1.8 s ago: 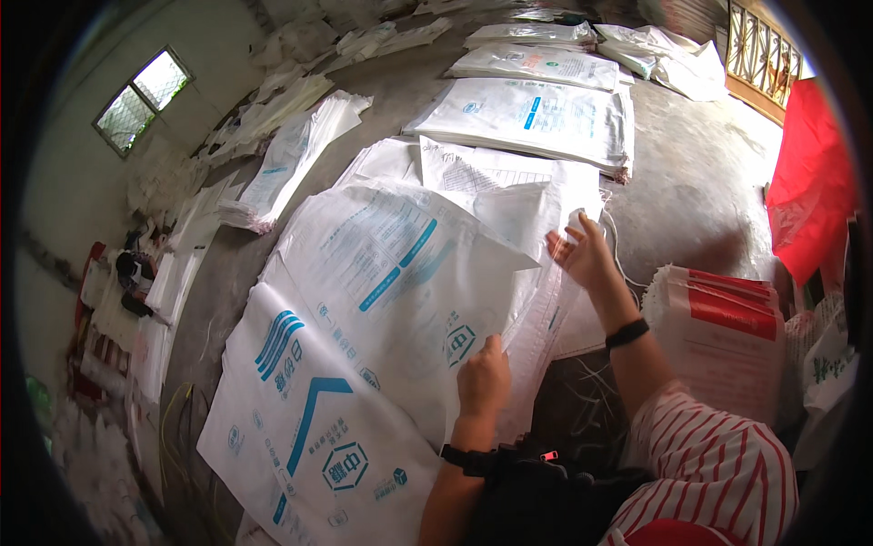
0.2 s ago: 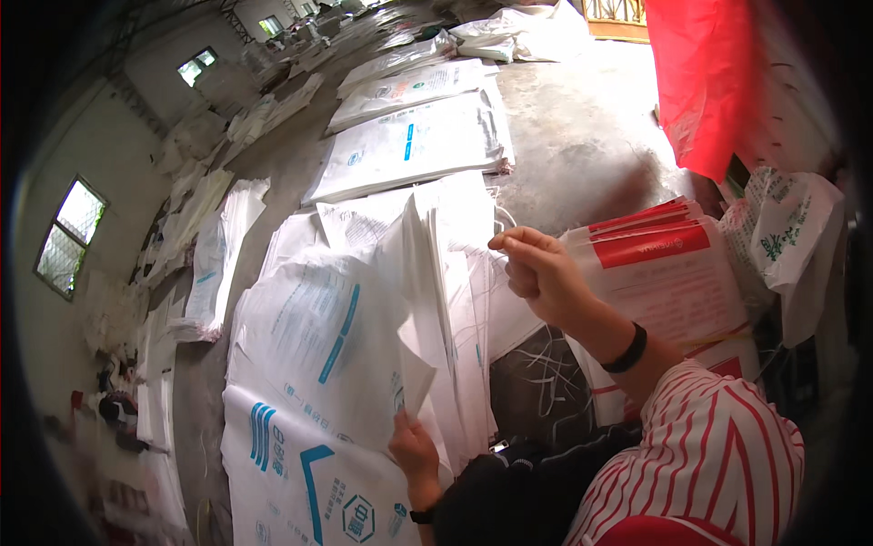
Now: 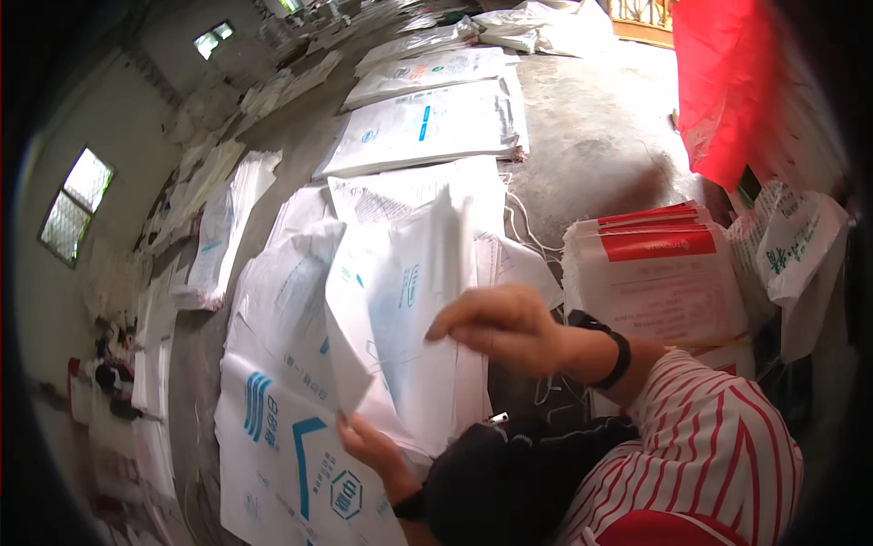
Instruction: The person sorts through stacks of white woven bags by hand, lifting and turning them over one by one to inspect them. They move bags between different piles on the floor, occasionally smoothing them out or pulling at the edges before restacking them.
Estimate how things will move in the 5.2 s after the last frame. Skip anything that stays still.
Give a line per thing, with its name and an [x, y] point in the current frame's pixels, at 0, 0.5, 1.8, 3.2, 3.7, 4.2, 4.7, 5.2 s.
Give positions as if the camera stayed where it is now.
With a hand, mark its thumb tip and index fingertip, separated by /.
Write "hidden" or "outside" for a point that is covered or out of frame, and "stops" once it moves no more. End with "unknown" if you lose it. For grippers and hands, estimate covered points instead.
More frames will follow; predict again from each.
white woven sugar bag with blue print: [341, 328] [270, 403] [319, 467] [330, 463] [329, 462] [303, 498] [321, 484] [325, 475]
left hand: [353, 416]/[344, 409] [305, 536]/[296, 534] outside outside outside outside outside outside
right hand: [455, 330]/[437, 329] [257, 437]/[254, 438] [461, 495]/[459, 490] [433, 481]/[436, 477] [421, 467]/[429, 467] [407, 454]/[412, 451] [410, 455]/[413, 456] [423, 452]/[433, 440]

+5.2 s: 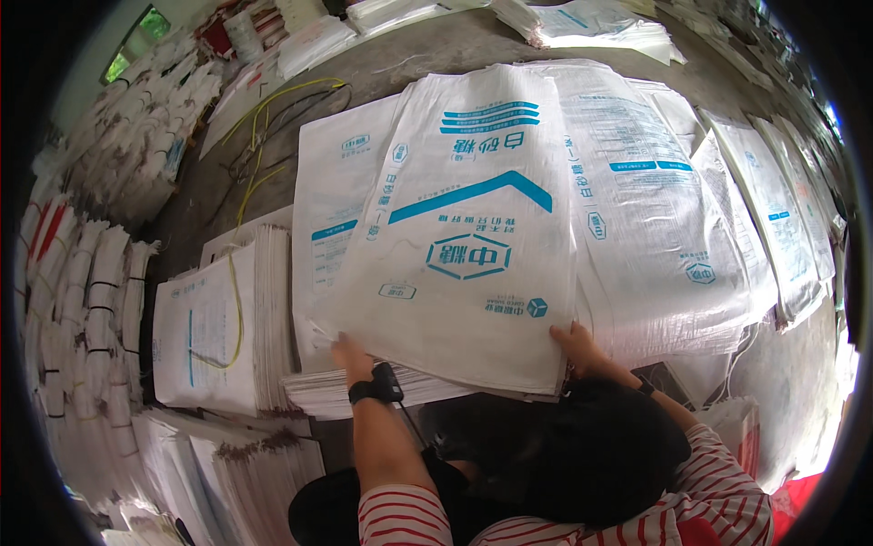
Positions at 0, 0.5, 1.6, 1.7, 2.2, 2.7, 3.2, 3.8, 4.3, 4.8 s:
white woven sugar bag with blue print: [461, 225] [441, 205] [535, 233] [555, 242] [540, 248] [580, 252] [582, 250] [584, 247] [591, 249] [615, 241]
left hand: [342, 332]/[348, 332] [256, 244]/[251, 236] [426, 386]/[444, 394] [418, 407]/[423, 413] [289, 353]/[293, 344] [558, 382]/[561, 363] [577, 349]/[576, 339] [577, 371]/[584, 357] [585, 363]/[592, 348] [599, 334]/[609, 316]
right hand: [548, 330]/[553, 332] [539, 320]/[528, 309] [667, 259]/[668, 258] [671, 284]/[673, 279] [681, 306]/[681, 304] [695, 315]/[687, 312] [665, 348]/[654, 340] [641, 351]/[638, 352] [639, 347]/[631, 344] [656, 335]/[643, 335]

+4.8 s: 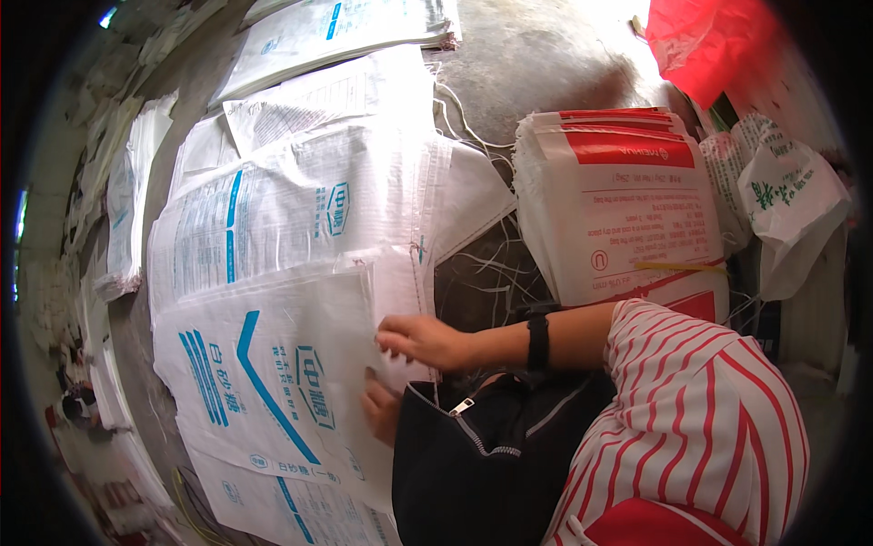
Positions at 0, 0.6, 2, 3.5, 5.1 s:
white woven sugar bag with blue print: [280, 375] [291, 362] [294, 373] [289, 367] [250, 440]
left hand: [382, 382]/[363, 371] [415, 357]/[396, 337] [422, 380]/[401, 356] [401, 379]/[383, 356] [229, 490]/[220, 495]
right hand: [388, 330]/[391, 330] [419, 298]/[425, 302] [421, 322]/[426, 323] [386, 330]/[384, 330] [365, 360]/[365, 357]

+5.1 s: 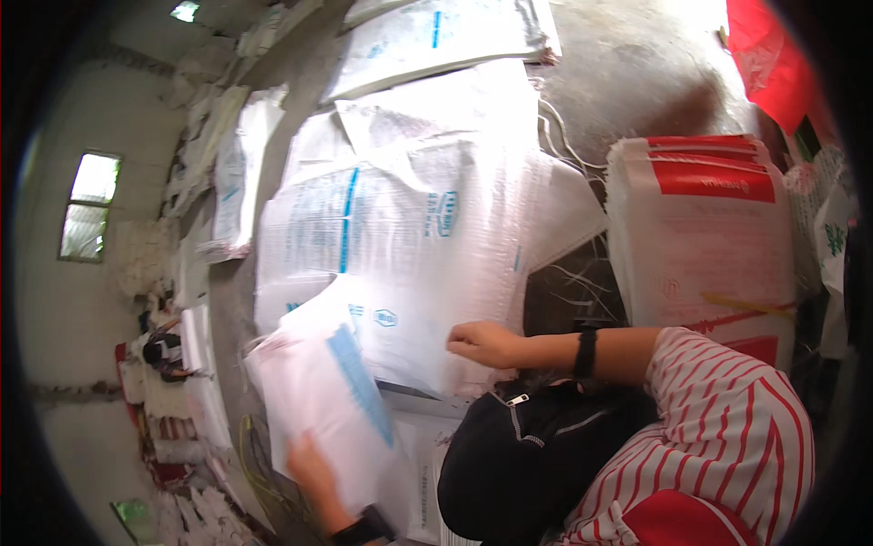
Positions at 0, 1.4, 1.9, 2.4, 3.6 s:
white woven sugar bag with blue print: [334, 403] outside [137, 467] [368, 282] [386, 298]
right hand: [449, 351]/[449, 349] [385, 468]/[365, 446] [141, 180]/[148, 164] [449, 260]/[441, 266] [473, 288]/[474, 290]

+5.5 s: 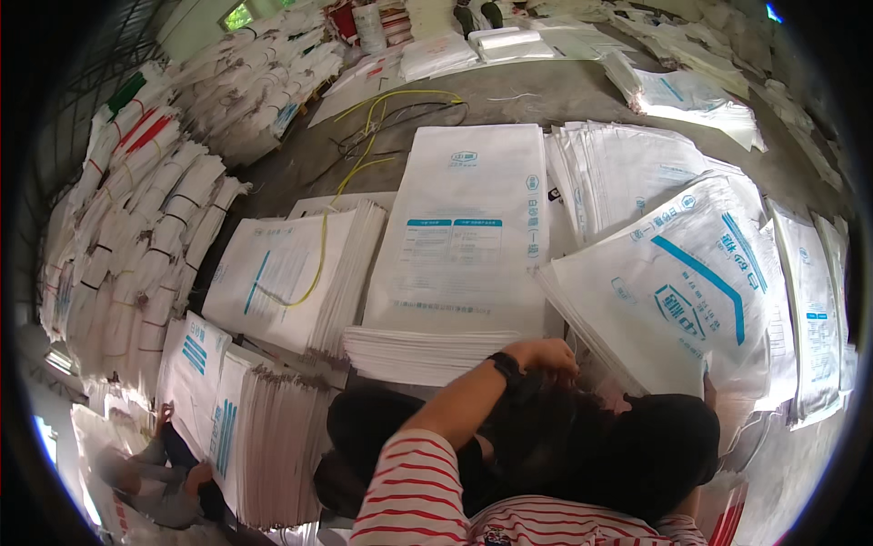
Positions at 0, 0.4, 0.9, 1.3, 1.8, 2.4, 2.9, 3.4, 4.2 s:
white woven sugar bag with blue print: [675, 287] [687, 297] [684, 297] [683, 292] [695, 287] [661, 282] [687, 302] [679, 287] [694, 295]
left hand: [575, 361]/[571, 370] [484, 439]/[474, 456] [377, 273]/[377, 302] [406, 297]/[397, 337] [303, 344]/[273, 386] [224, 299]/[214, 282] [568, 365]/[553, 369] [558, 347]/[548, 345] [567, 340]/[554, 350]
right hand: [699, 380]/[693, 375] [703, 377]/[692, 374] [708, 372]/[692, 372] [699, 368]/[685, 369] [709, 364]/[692, 365] [697, 369]/[683, 376] [687, 389]/[689, 389] [713, 352]/[718, 356] [711, 335]/[707, 339]

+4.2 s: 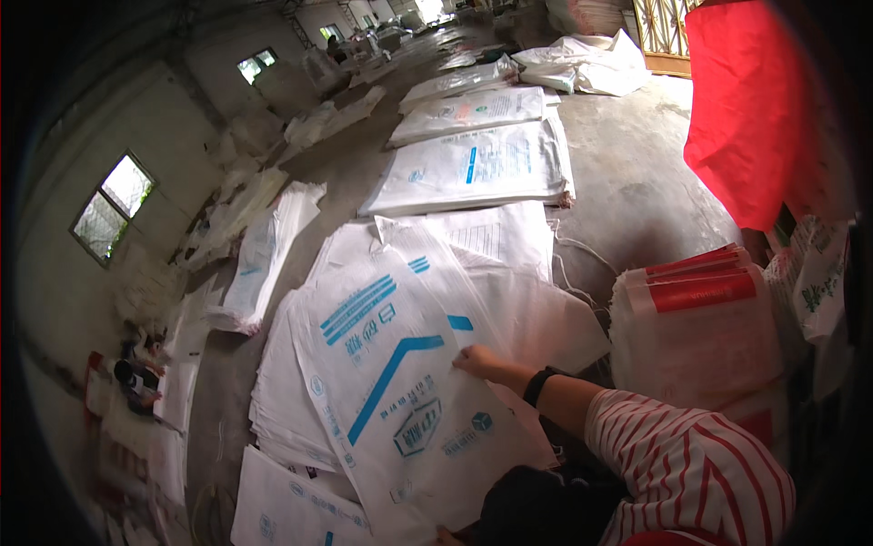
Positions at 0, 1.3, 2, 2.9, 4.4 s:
white woven sugar bag with blue print: [409, 382] [407, 392] [404, 399] [411, 385] [402, 434]
left hand: [439, 525]/[450, 530] [429, 515]/[442, 518] [432, 516]/[433, 509] [393, 508]/[398, 504] unknown
right hand: [453, 363]/[458, 363] [487, 344]/[497, 343] [490, 342]/[500, 341] [486, 359]/[496, 337] [460, 362]/[466, 362]

